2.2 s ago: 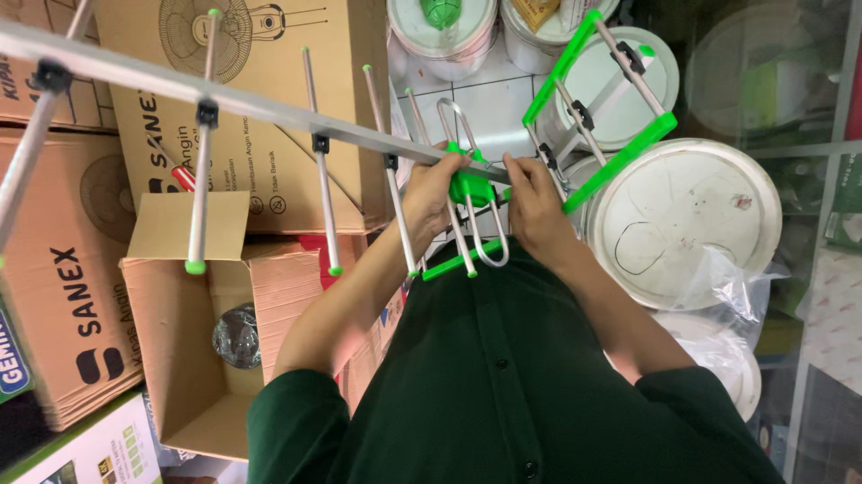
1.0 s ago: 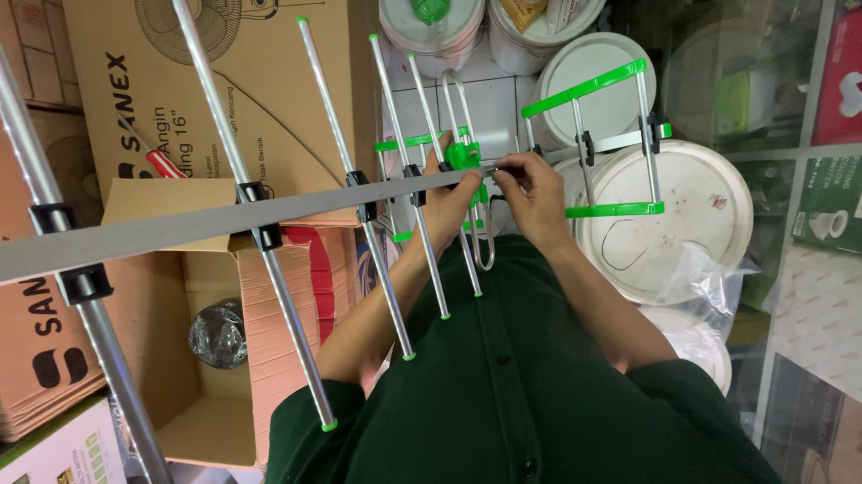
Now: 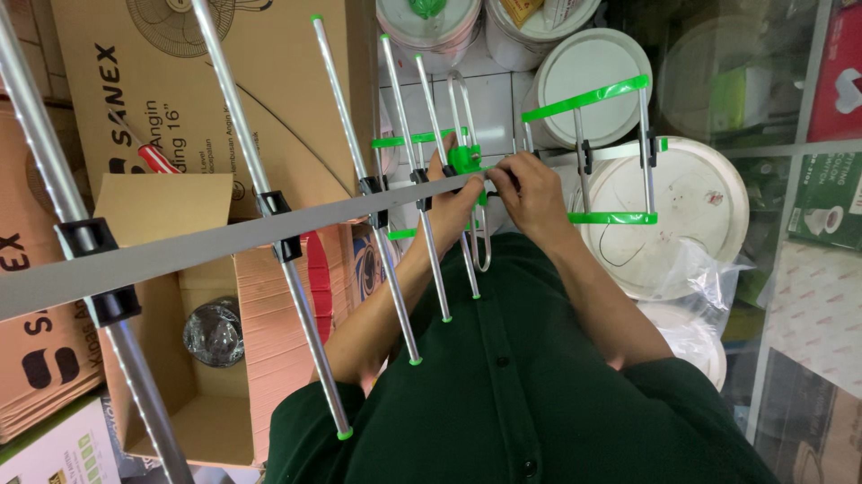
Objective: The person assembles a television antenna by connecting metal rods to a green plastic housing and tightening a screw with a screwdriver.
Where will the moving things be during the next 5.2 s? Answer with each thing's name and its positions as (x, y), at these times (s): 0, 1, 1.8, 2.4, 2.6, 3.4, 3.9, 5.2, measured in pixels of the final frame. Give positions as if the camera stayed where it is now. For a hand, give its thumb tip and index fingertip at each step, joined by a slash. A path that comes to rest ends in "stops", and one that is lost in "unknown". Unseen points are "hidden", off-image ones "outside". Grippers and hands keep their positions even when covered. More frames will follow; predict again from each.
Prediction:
silver and green television antenna: (463, 171) (462, 171) (460, 169) (456, 164) (464, 157) (488, 180) (510, 182) (472, 238)
left hand: (478, 176)/(451, 135) (477, 180)/(453, 138) (474, 175)/(450, 137) (469, 169)/(444, 134) (475, 162)/(456, 129) (491, 148)/(490, 155) (478, 197)/(459, 180) (462, 257)/(458, 230)
right hand: (493, 171)/(498, 170) (490, 170)/(498, 166) (495, 179)/(498, 161) (500, 190)/(498, 148) (478, 197)/(501, 153) (484, 194)/(504, 175) (505, 208)/(506, 191) (476, 261)/(470, 238)

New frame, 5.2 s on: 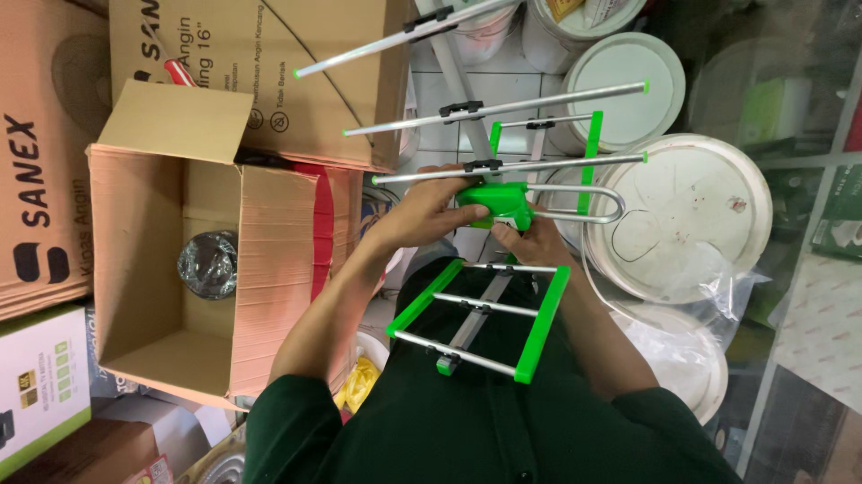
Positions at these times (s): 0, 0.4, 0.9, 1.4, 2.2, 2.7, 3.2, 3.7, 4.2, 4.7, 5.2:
silver and green television antenna: (496, 202) (489, 209) (500, 180) (495, 152) (497, 165) (485, 167) (480, 174) (482, 174) (479, 175) (475, 179) (475, 181)
left hand: (485, 213)/(484, 188) (478, 221)/(474, 199) (451, 224)/(455, 193) (490, 144)/(489, 144) (491, 165)/(490, 147) (487, 168)/(485, 164) (482, 178)/(479, 180) (488, 178)/(484, 165) (487, 177)/(481, 160) (484, 184)/(479, 168) (483, 187)/(476, 166)
right hand: (495, 229)/(492, 207) (488, 234)/(486, 217) (494, 204)/(495, 188) (496, 171)/(519, 148) (535, 189)/(540, 154) (506, 181)/(507, 172) (505, 188)/(507, 182) (503, 189)/(506, 179) (501, 189)/(503, 183) (497, 197)/(499, 188) (504, 184)/(505, 181)

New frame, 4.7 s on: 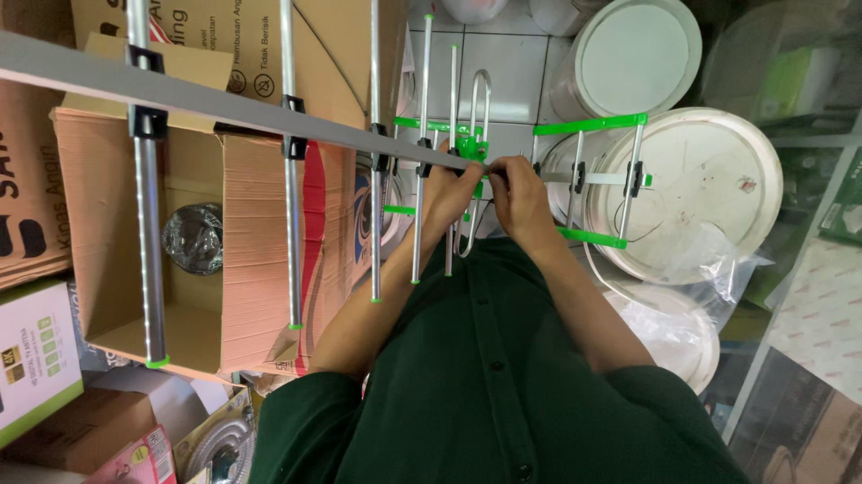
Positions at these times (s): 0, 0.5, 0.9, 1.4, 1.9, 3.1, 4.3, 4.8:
right hand: (492, 177)/(495, 168) (500, 164)/(501, 160) (494, 171)/(499, 171) (494, 167)/(500, 168) (493, 169)/(500, 169) (511, 182)/(504, 154) (503, 165)/(505, 175) (502, 173)/(507, 167)

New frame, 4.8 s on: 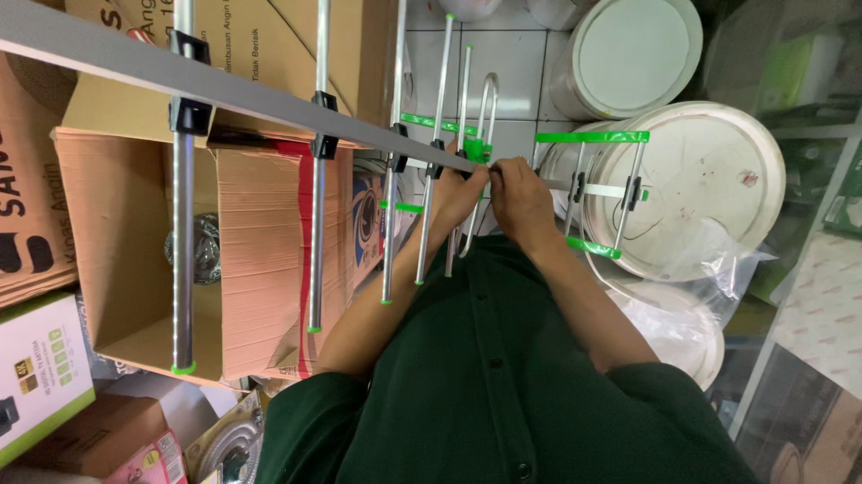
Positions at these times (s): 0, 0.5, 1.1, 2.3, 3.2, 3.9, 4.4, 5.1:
silver and green television antenna: (475, 159) (482, 163) (472, 156) (476, 149) (461, 173) (472, 180) (467, 188) (470, 191)
left hand: (482, 168)/(475, 146) (490, 172)/(477, 148) (480, 167)/(463, 139) (483, 163)/(466, 128) (472, 181)/(468, 178) (486, 190)/(480, 192) (479, 191)/(484, 169) (483, 196)/(489, 198)
right hand: (491, 175)/(497, 169) (499, 176)/(506, 178) (491, 173)/(496, 172) (489, 171)/(497, 176) (474, 195)/(482, 195) (486, 190)/(478, 196) (479, 208)/(482, 200) (480, 207)/(490, 201)

